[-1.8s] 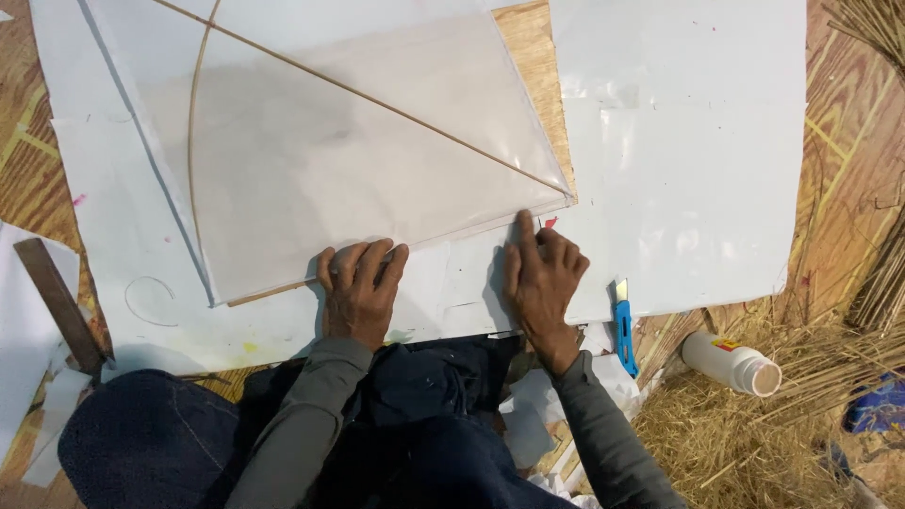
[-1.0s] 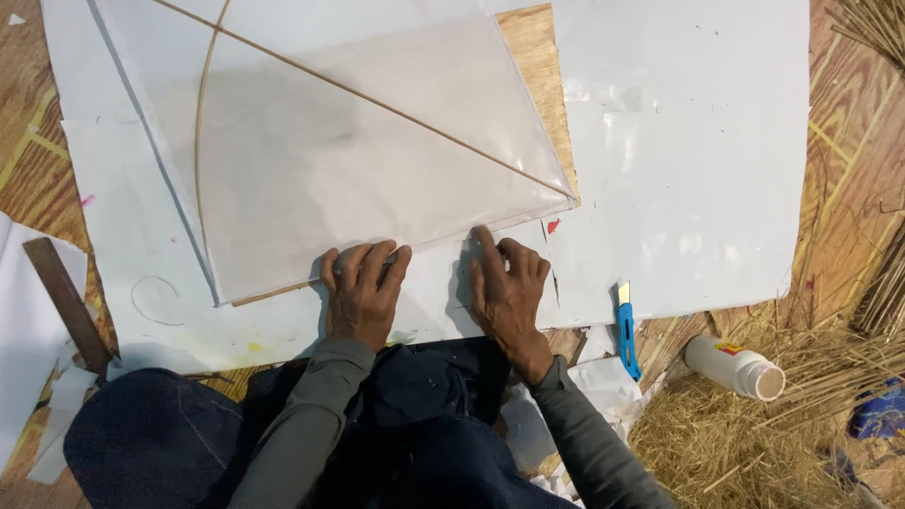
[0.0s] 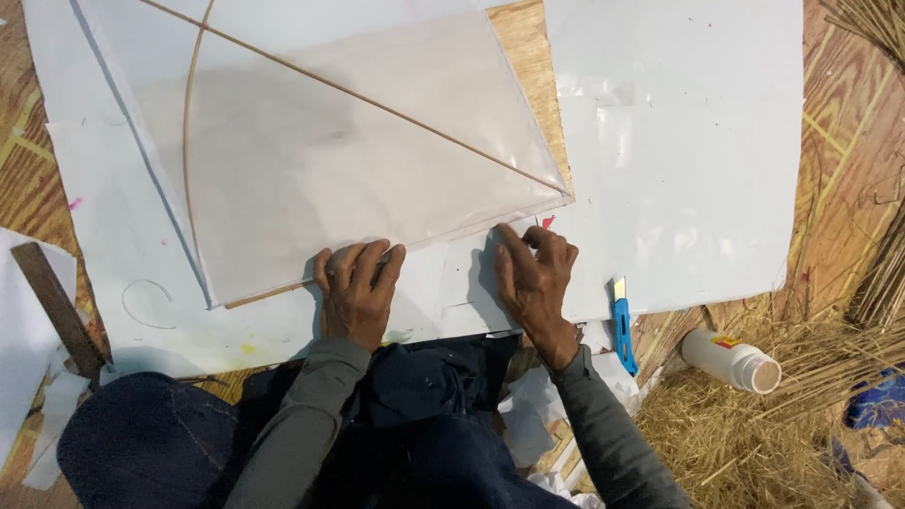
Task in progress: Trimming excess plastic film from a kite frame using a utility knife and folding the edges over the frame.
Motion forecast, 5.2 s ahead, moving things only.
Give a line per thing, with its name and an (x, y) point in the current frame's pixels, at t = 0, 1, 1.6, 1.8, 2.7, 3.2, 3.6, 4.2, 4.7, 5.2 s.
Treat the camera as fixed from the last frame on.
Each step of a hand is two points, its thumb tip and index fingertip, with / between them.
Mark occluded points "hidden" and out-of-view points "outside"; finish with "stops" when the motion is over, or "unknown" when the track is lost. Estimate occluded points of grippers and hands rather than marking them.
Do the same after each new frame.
left hand: (392, 265)/(402, 250) (387, 267)/(402, 248) (387, 266)/(401, 250) (388, 266)/(402, 250) (392, 264)/(401, 249) (389, 265)/(398, 252) (390, 265)/(399, 251) (376, 275)/(391, 249) (302, 291)/(299, 256) (287, 267)/(247, 230)
right hand: (496, 249)/(496, 223) (537, 234)/(535, 216) (560, 221)/(565, 201) (555, 224)/(559, 202) (450, 264)/(451, 234) (476, 259)/(477, 229) (638, 258)/(643, 244) (705, 382)/(747, 375) (702, 380)/(755, 364) (533, 311)/(544, 275)

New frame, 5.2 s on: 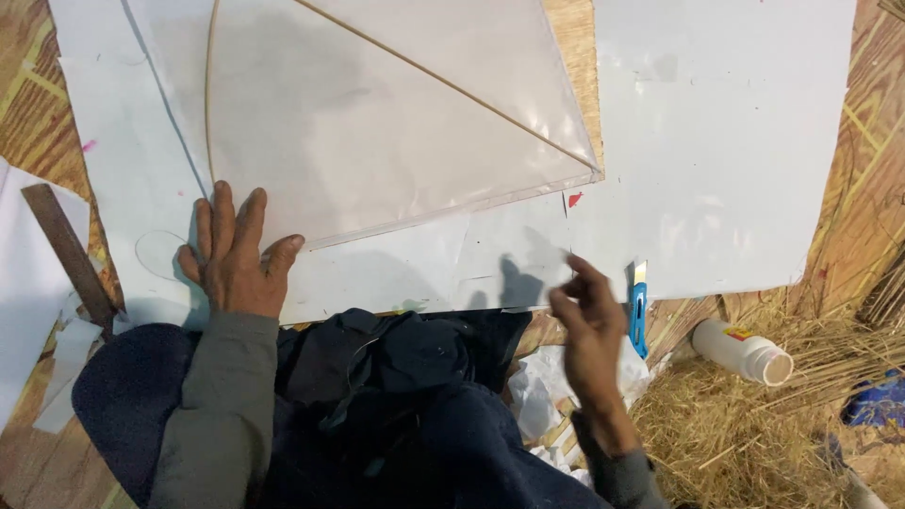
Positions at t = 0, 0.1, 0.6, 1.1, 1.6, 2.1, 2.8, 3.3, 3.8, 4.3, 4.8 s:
right hand: (554, 293)/(568, 257) (488, 272)/(498, 232) (393, 271)/(404, 225) (436, 242)/(442, 197) (447, 248)/(455, 212) (366, 280)/(363, 230) (364, 272)/(355, 230) (439, 250)/(439, 212) (322, 285)/(309, 241) (435, 241)/(443, 206) (399, 266)/(402, 226)

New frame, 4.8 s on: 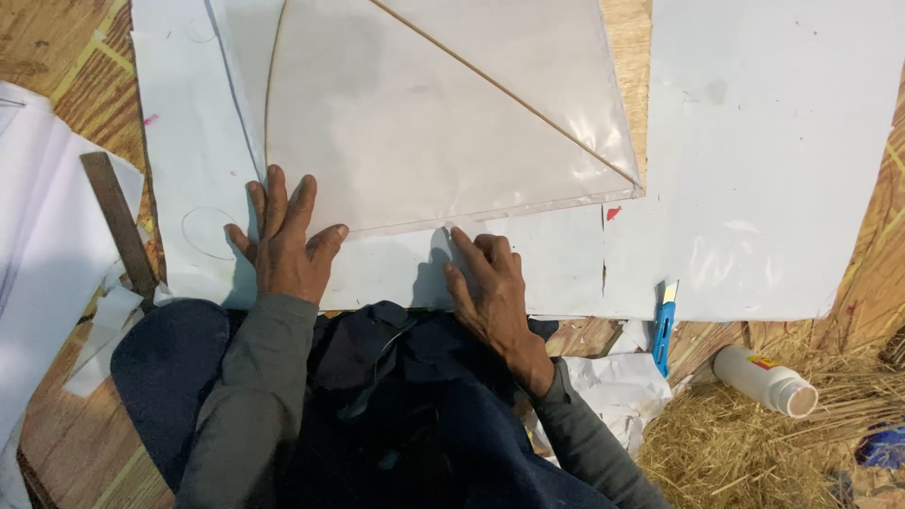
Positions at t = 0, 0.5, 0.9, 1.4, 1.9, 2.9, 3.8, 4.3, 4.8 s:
left hand: (343, 227)/(309, 178) (342, 226)/(308, 178) (343, 226)/(308, 179) (342, 225)/(309, 179) (342, 224)/(307, 175) (342, 226)/(307, 178) (333, 226)/(303, 180) (337, 225)/(309, 179) (300, 213)/(274, 176)
right hand: (445, 268)/(451, 228) (466, 257)/(486, 215) (442, 263)/(464, 218) (372, 282)/(376, 225) (513, 241)/(537, 204) (404, 276)/(409, 238) (360, 274)/(345, 235) (553, 238)/(561, 202) (640, 216)/(672, 181)

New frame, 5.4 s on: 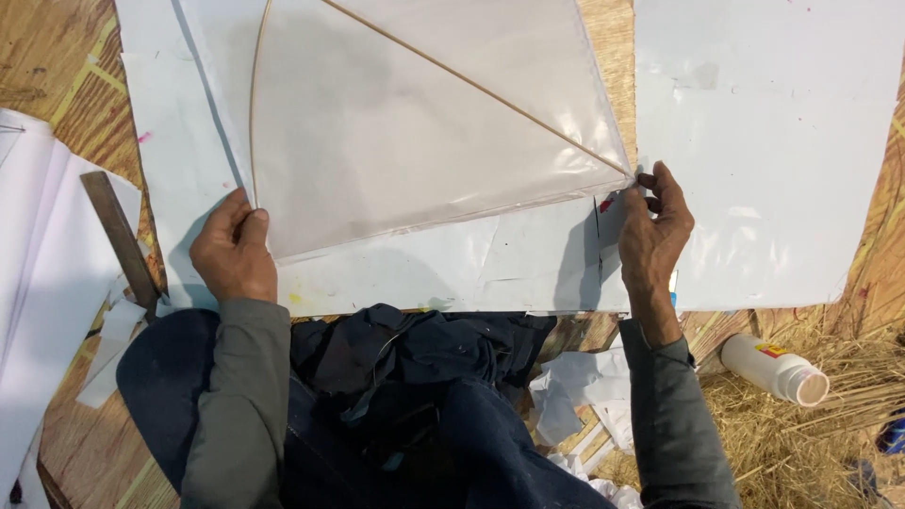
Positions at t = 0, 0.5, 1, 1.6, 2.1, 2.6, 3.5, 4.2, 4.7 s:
translucent plastic kite with bamboo frame: (393, 83) (397, 67) (399, 71) (393, 54) (461, 76) (496, 73) (488, 72) stops
left hand: (259, 212)/(237, 190) (250, 178)/(227, 156) (222, 183)/(229, 171) (209, 155)/(204, 147) (335, 197)/(323, 196) (390, 188)/(356, 170) (384, 182)/(354, 168) (388, 184)/(356, 170) (384, 191)/(348, 178)
right hand: (630, 192)/(659, 162) (633, 184)/(668, 158) (624, 208)/(654, 182) (569, 244)/(599, 212) (614, 194)/(668, 201) (443, 257)/(462, 208) (399, 260)/(397, 224) (415, 247)/(411, 233) (699, 294)/(718, 283)

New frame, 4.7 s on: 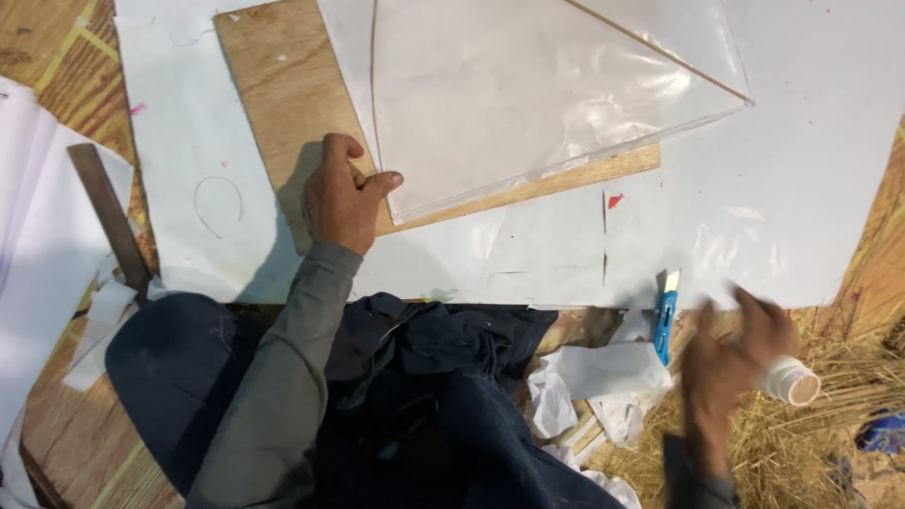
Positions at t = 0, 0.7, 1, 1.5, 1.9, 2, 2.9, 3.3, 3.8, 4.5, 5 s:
right hand: (709, 299)/(730, 288) (750, 390)/(789, 395) (739, 383)/(784, 395) (737, 384)/(781, 392) (784, 373)/(804, 380) (699, 332)/(723, 306) (426, 259)/(412, 209) (416, 263)/(392, 220) (457, 240)/(451, 196) (407, 255)/(389, 215) (488, 214)/(494, 178)

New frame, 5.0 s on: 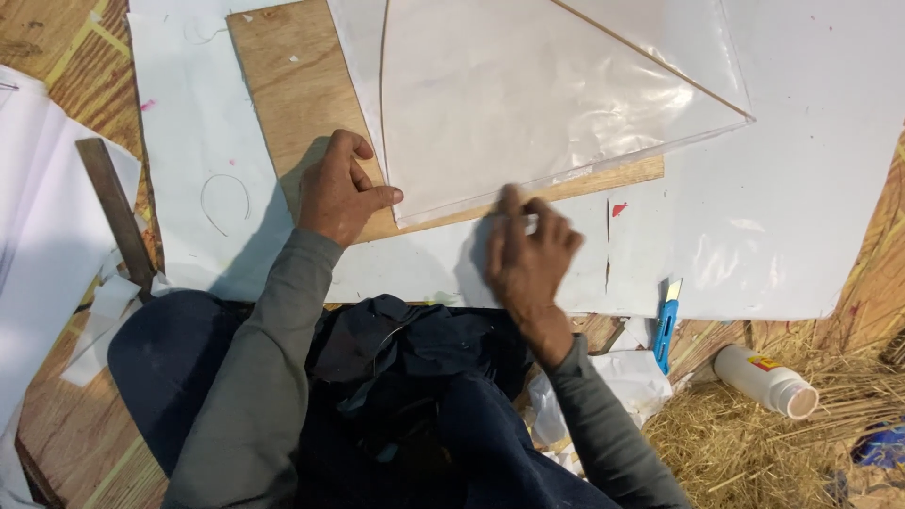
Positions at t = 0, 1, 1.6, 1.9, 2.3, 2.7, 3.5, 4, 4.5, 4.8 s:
translucent plastic kite with bamboo frame: (516, 62) (516, 62) (526, 70) (535, 68) (542, 64) (540, 60) (390, 65) stops
left hand: (392, 188)/(368, 155) (394, 190)/(372, 155) (395, 193)/(382, 178) (394, 187)/(382, 178) (395, 181)/(395, 184) (393, 181)/(397, 200) (474, 222)/(473, 177) (537, 179)/(535, 171) (545, 180)/(549, 169) (553, 185)/(564, 169)
right hand: (497, 219)/(503, 183) (573, 200)/(578, 169) (766, 120)/(768, 107) (801, 115)/(793, 106) (833, 106)/(823, 102) (847, 101)/(833, 97) (638, 155)/(650, 141) (637, 156)/(645, 144) (596, 181)/(646, 130) (623, 177)/(650, 133)

